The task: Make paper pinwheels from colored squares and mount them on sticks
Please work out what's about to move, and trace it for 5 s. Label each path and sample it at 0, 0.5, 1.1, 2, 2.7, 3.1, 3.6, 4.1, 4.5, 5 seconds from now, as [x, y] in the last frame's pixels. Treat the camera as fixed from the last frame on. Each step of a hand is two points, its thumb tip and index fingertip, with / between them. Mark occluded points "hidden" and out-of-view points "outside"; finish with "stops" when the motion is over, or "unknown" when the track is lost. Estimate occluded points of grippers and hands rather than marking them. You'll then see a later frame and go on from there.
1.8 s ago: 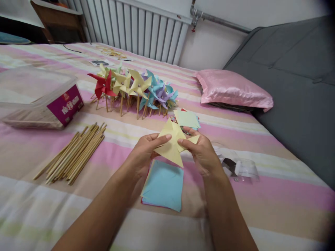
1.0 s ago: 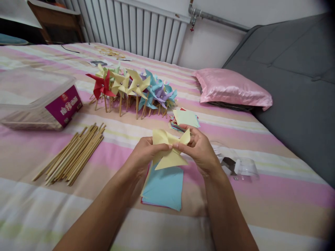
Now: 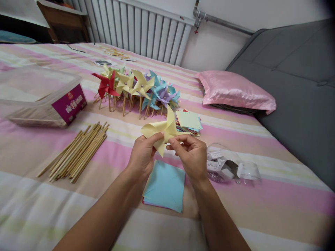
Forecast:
pale yellow paper pinwheel: [165, 132] [168, 132] [170, 131] [172, 135] [176, 149] [175, 154] [159, 135] [162, 133] [165, 133] [168, 132]
left hand: [166, 132]/[164, 132] [169, 133]/[168, 132] [172, 135]/[171, 137] [175, 135]/[173, 134] [177, 142]/[174, 149] [175, 156]/[170, 157] [160, 135]/[158, 135] [164, 134]/[159, 137] [167, 135]/[163, 141] [171, 137]/[169, 136]
right hand: [170, 139]/[171, 142] [172, 137]/[175, 142] [173, 137]/[174, 141] [175, 136]/[187, 127] [179, 146]/[180, 132] [177, 152]/[178, 135] [179, 148]/[178, 137] [165, 144]/[165, 145] [170, 139]/[170, 143] [171, 138]/[171, 141]

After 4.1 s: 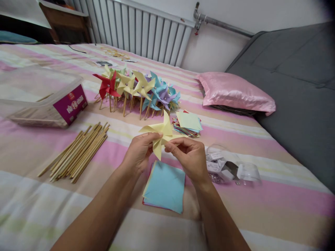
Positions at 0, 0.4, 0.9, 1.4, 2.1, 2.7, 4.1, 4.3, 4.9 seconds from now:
pale yellow paper pinwheel: [162, 134] [166, 133] [168, 133] [171, 132] [164, 131] [165, 131] [144, 125] [147, 126] [149, 128]
left hand: [164, 135]/[160, 138] [168, 136]/[163, 142] [172, 138]/[169, 136] [172, 139]/[170, 143] [164, 133]/[161, 133] [166, 134]/[163, 133] [145, 128]/[144, 129] [147, 129]/[146, 131] [148, 130]/[146, 133]
right hand: [165, 145]/[165, 146] [171, 139]/[170, 144] [171, 139]/[171, 142] [171, 139]/[172, 142] [211, 136]/[211, 132] [252, 188]/[247, 180] [172, 147]/[169, 149] [170, 145]/[167, 147] [170, 147]/[169, 143]

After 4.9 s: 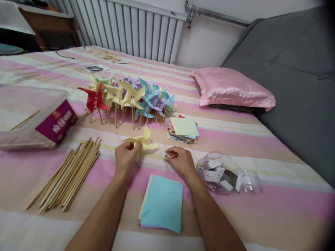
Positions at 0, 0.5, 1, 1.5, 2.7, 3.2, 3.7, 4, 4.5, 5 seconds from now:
pale yellow paper pinwheel: [142, 142] [156, 130] [154, 135] [153, 135] [172, 141] [174, 142] [174, 142] [174, 141] stops
small metal thumbtack: [166, 155] [166, 154] [169, 148] [170, 152] [173, 149] [174, 151] [173, 150] [174, 149] hidden hidden
left hand: [142, 144]/[140, 147] [156, 132]/[154, 136] [155, 137]/[153, 139] [154, 138]/[152, 141] [176, 146]/[160, 155] [178, 148]/[170, 156] [177, 147]/[173, 153] [177, 147]/[175, 150] [174, 146]/[172, 153] [172, 147]/[174, 151]
right hand: [167, 158]/[165, 154] [168, 155]/[164, 156] [174, 150]/[168, 148] [173, 155]/[169, 153] [175, 148]/[173, 148] [175, 152]/[174, 150] [176, 148]/[175, 149] [175, 147]/[175, 150] [175, 146]/[182, 145] [174, 146]/[172, 140]

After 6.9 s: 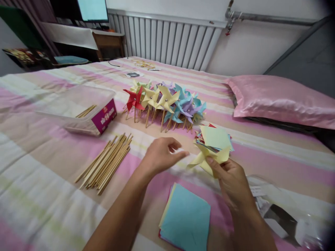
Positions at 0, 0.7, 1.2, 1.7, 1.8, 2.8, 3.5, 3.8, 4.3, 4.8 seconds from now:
pale yellow paper pinwheel: [209, 158] [203, 160] [204, 160] [211, 157] [213, 156] [215, 156] [231, 169] [237, 173] [234, 169] [233, 169]
thin wooden stick: hidden hidden [127, 135] [159, 128] [166, 132] [176, 134] [203, 140] [208, 149] [211, 154] [212, 156]
left hand: [189, 152]/[182, 150] [123, 143]/[124, 143] [125, 137]/[124, 139] [163, 120]/[162, 118] [169, 123]/[168, 123] [180, 131]/[182, 130] [197, 144]/[196, 147] [197, 150]/[195, 153] [197, 154]/[197, 158] [199, 156]/[197, 158]
right hand: [207, 156]/[206, 151] [202, 159]/[201, 156] [203, 158]/[200, 154] [211, 156]/[208, 149] [213, 155]/[209, 149] [216, 155]/[214, 148] [231, 167]/[232, 165] [232, 165]/[236, 166] stops

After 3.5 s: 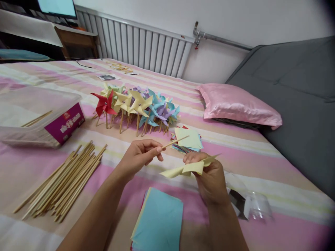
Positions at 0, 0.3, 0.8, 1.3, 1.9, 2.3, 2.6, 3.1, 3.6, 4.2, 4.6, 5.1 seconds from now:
thin wooden stick: [171, 144] [175, 152] [177, 157] [177, 159] [176, 159] [176, 159] [176, 160] stops
left hand: [164, 148]/[165, 151] [164, 155]/[164, 157] [165, 159]/[165, 162] [166, 160]/[166, 161] [165, 160]/[165, 162] [164, 160]/[165, 162] [163, 163]/[163, 164] [163, 162]/[163, 164] [162, 163]/[162, 164] stops
right hand: [191, 167]/[192, 165] [192, 165]/[195, 165] [194, 165]/[193, 165] [193, 166]/[194, 166] [192, 167]/[193, 167] [192, 168]/[193, 167] [192, 169]/[193, 169] [192, 168]/[195, 169] [191, 170]/[195, 171] stops

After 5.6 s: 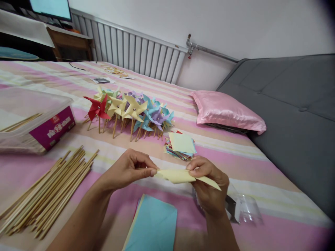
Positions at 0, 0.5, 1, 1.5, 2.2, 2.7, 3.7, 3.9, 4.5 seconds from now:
pale yellow paper pinwheel: [185, 176] [188, 162] [180, 134] [185, 139] [187, 141] [179, 134] outside [235, 232] [202, 194]
thin wooden stick: [168, 166] [167, 165] [167, 155] [174, 164] [175, 165] [171, 161] outside [203, 250] [186, 223]
small metal thumbtack: hidden hidden [180, 134] [185, 139] [187, 141] [179, 134] hidden hidden hidden
left hand: [158, 173]/[158, 174] [163, 167]/[161, 171] [171, 158]/[169, 158] [180, 163]/[176, 163] [181, 165]/[176, 165] [178, 161]/[172, 161] outside outside outside
right hand: [187, 173]/[191, 177] [187, 165]/[192, 151] [200, 151]/[195, 147] [185, 154]/[183, 159] [199, 151]/[198, 158] [177, 156]/[175, 153] outside/[210, 237] outside/[196, 235] [184, 238]/[180, 223]

